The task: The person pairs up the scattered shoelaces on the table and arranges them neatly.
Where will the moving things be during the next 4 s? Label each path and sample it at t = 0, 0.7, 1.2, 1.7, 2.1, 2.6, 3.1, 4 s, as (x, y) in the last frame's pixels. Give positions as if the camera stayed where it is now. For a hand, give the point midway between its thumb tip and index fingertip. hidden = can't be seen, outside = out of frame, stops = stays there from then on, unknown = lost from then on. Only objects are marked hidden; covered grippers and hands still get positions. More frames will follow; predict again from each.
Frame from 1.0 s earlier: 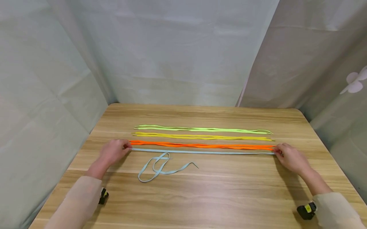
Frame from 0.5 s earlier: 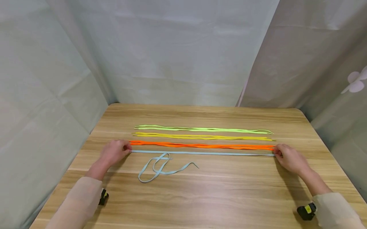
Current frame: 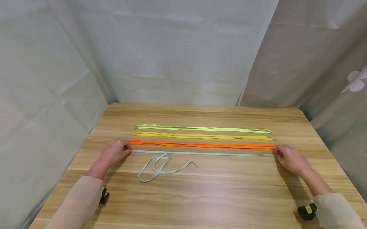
left hand: (124, 152) (124, 152) (127, 153) (136, 156) (144, 158) (150, 159) (151, 159) (155, 160)
right hand: (271, 156) (268, 156) (251, 153) (225, 157) (205, 160) (184, 165) stops

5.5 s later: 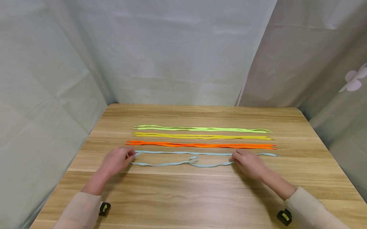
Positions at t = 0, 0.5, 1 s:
light blue shoelace: (191, 162) (189, 154) (194, 161)
left hand: (127, 158) (121, 157) (119, 157)
right hand: (229, 162) (246, 161) (257, 160)

